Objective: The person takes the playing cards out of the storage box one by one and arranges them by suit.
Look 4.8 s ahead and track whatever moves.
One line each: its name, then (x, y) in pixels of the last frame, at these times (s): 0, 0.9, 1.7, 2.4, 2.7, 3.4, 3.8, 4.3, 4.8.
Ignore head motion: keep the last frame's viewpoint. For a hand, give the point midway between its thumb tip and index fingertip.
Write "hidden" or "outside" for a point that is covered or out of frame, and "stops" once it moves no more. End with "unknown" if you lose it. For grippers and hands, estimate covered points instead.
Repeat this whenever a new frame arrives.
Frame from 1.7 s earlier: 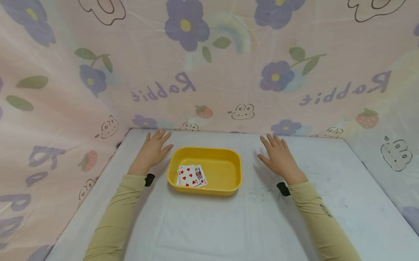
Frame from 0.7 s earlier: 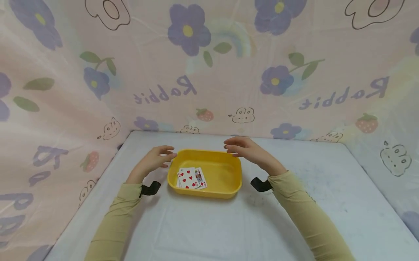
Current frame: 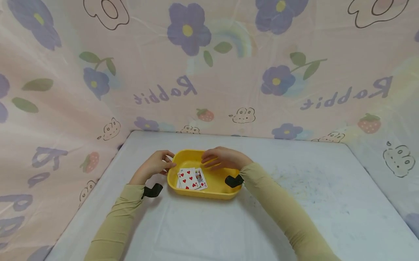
ten of diamonds card: hidden hidden hidden (197, 177) (201, 177) (218, 162) (246, 150) (249, 156) (248, 156)
right hand: (204, 157) (194, 164) (193, 174) (201, 172) (205, 170) (225, 154) (255, 146) (258, 151) (256, 152)

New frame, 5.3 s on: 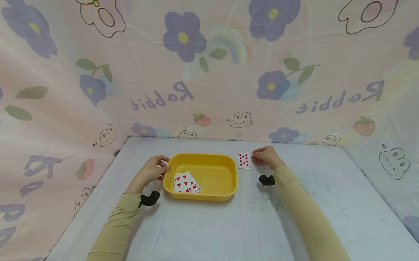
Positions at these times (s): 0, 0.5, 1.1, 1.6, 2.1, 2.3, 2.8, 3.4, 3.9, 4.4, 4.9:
six of hearts card: (182, 183) (182, 183) (182, 183) (182, 183) (182, 183) (182, 183) (185, 182) (193, 179) (198, 171) (217, 156) (242, 152)
right hand: (255, 154) (242, 141) (207, 148) (192, 161) (187, 167) (187, 168) (190, 174) (200, 170) (207, 165) (225, 152) (253, 156)

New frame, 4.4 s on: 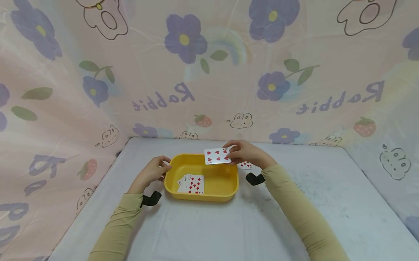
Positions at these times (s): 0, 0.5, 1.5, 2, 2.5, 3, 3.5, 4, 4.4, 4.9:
six of hearts card: (217, 156) (242, 152) (262, 157) (262, 160) (263, 161) (262, 161) (263, 161) (262, 162) stops
right hand: (226, 153) (253, 156) (271, 164) (272, 167) (272, 166) (273, 166) (274, 167) (273, 168) (273, 166) (238, 149)

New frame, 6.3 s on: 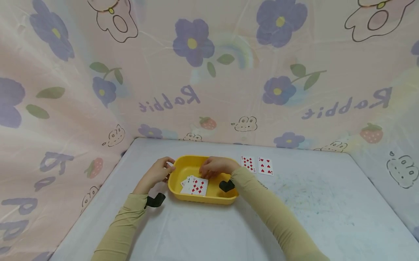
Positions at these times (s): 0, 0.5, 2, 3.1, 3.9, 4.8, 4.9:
ten of diamonds card: (199, 186) (202, 184) (206, 174) (240, 161) (259, 171) (253, 184) (252, 184)
right hand: (202, 175) (207, 176) (216, 170) (252, 164) (269, 181) (263, 193) (262, 193)

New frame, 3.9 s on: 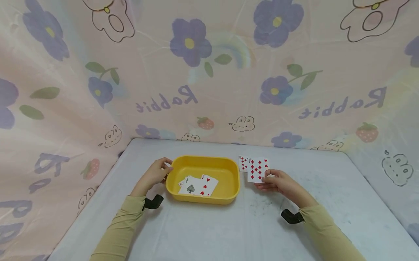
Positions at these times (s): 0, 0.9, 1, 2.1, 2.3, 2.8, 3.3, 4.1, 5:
ten of diamonds card: (257, 170) (251, 184) (250, 184) stops
three of hearts card: (207, 186) (207, 186) (207, 186) (207, 186) (207, 186) (207, 186) (207, 185) (206, 183) (213, 171)
right hand: (266, 180) (261, 192) (260, 192) (259, 194) (260, 191) (223, 162) (208, 173) (208, 175) (221, 165)

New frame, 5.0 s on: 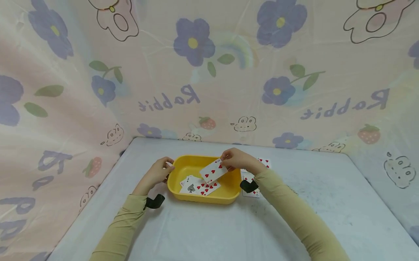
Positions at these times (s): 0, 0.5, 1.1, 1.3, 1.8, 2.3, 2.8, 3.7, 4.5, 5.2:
three of hearts card: (214, 171) (233, 165) (260, 171) (266, 175) (270, 184) (270, 186) stops
right hand: (223, 165) (242, 165) (269, 178) (275, 182) (279, 190) (278, 193) (278, 194) (280, 192) (220, 164) (205, 178)

